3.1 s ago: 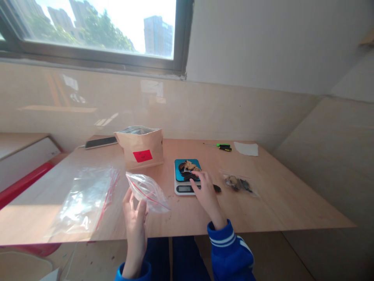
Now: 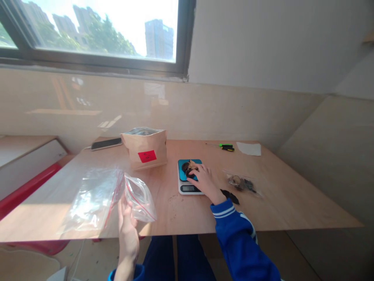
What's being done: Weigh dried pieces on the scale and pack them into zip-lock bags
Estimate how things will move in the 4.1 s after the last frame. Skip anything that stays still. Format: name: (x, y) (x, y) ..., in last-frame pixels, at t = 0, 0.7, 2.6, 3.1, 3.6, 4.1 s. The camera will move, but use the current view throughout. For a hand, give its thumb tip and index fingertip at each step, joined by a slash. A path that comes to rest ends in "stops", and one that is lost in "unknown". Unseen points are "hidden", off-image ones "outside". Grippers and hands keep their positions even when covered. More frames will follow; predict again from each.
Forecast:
clear zip-lock bag with red seal: (140, 199) (147, 199) hidden (128, 203) (133, 203) hidden
long dark dried slice: (230, 196) (230, 196) (216, 167) (198, 162) stops
left hand: (130, 200)/(125, 188) (139, 199)/(134, 190) unknown
right hand: (188, 177)/(189, 175) (247, 218)/(245, 210) (215, 166)/(212, 165) (202, 157)/(198, 159) (222, 187)/(217, 189) (223, 187)/(218, 189)

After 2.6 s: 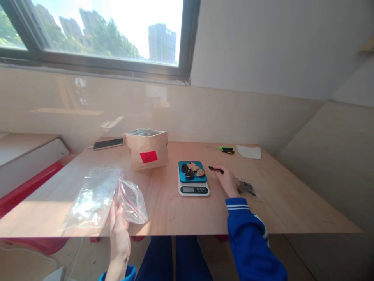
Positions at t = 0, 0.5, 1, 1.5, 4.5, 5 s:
long dark dried slice: (216, 169) (199, 164) (200, 164) (200, 164) hidden hidden
right hand: (215, 168)/(213, 167) (203, 159)/(199, 161) (222, 189)/(217, 191) (222, 189)/(217, 191) (197, 178)/(190, 163) (200, 174)/(194, 167)

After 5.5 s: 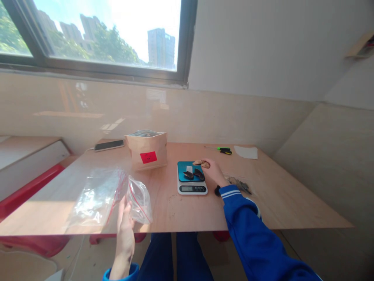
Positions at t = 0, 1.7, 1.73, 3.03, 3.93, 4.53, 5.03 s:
clear zip-lock bag with red seal: hidden (160, 200) (160, 200) (144, 199) (149, 200) (153, 204) (154, 205)
bunch of tan and dark dried slices: (199, 168) (165, 193) (165, 193) (144, 200) (153, 197) (161, 201) (158, 202)
right hand: (202, 166)/(198, 161) (160, 204)/(150, 183) (160, 205)/(151, 184) (192, 172)/(190, 170) (164, 187)/(157, 180) (163, 206)/(159, 194) (174, 208)/(174, 205)

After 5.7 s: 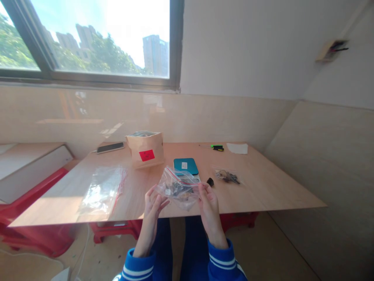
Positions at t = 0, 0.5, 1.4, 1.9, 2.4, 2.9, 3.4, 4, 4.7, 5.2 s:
clear zip-lock bag with red seal: (179, 188) (170, 192) (189, 154) (167, 153) (148, 185) (147, 194) (146, 194) (144, 193) (161, 187) (159, 190)
bunch of tan and dark dried slices: (179, 190) (171, 196) (187, 160) (188, 161) (184, 164) (187, 164) stops
left hand: (159, 194)/(155, 186) (154, 185)/(155, 183) (189, 149)/(192, 139) (165, 151)/(161, 140) (139, 184)/(140, 183) (139, 194)/(137, 194) (137, 192)/(140, 189) (137, 193)/(137, 193) (158, 196)/(150, 191) (144, 195)/(142, 189)
right hand: (199, 185)/(198, 185) (185, 187)/(180, 187) (194, 155)/(189, 156) (187, 159)/(189, 155) (186, 159)/(186, 153) (202, 160)/(198, 156) (241, 201)/(239, 201) (240, 201)/(237, 201) (173, 186)/(169, 185) (176, 180)/(173, 177)

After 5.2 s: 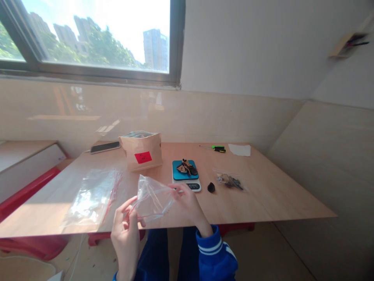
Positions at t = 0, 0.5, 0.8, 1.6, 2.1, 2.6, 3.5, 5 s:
clear zip-lock bag with red seal: (154, 199) (156, 192) (163, 200) (162, 189) (162, 190) (162, 194) (159, 192) (173, 203)
bunch of tan and dark dried slices: (187, 168) (184, 168) (181, 167) (186, 159) (172, 163) (157, 178) (160, 188) (174, 209)
left hand: (138, 207)/(136, 198) (149, 207)/(146, 197) (147, 202)/(148, 198) (147, 185)/(148, 187) (150, 177)/(151, 180) (147, 179)/(149, 180) (142, 182)/(145, 183) (152, 192)/(154, 193)
right hand: (174, 188)/(171, 183) (178, 175)/(177, 161) (174, 170)/(177, 156) (183, 154)/(182, 155) (179, 150)/(171, 153) (153, 169)/(151, 174) (181, 164)/(180, 162) (192, 194)/(187, 193)

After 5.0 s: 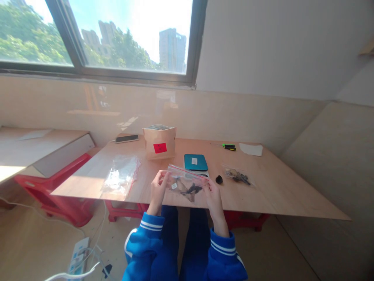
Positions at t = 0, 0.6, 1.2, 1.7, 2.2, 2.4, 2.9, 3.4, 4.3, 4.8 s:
clear zip-lock bag with red seal: (185, 184) (186, 186) (189, 188) (190, 189) (188, 191) (188, 191) (185, 191) (187, 191) (185, 193) (186, 194)
bunch of tan and dark dried slices: (186, 189) (187, 190) (190, 193) (191, 193) (189, 195) (189, 195) (186, 194) (188, 193) (184, 196) (186, 197)
left hand: (169, 173)/(169, 175) (167, 171)/(168, 174) (170, 176)/(170, 178) (170, 177)/(170, 178) (172, 178)/(172, 181) (172, 178)/(171, 181) (172, 178)/(173, 181) (177, 181)/(175, 179) (175, 182)/(175, 184) (177, 184)/(177, 185)
right hand: (202, 178)/(198, 178) (201, 181)/(200, 179) (209, 179)/(205, 179) (212, 179)/(208, 181) (204, 179)/(201, 181) (205, 179)/(202, 182) (199, 181)/(195, 180) (201, 180)/(198, 183) (193, 185)/(191, 185) (195, 185)/(195, 185)

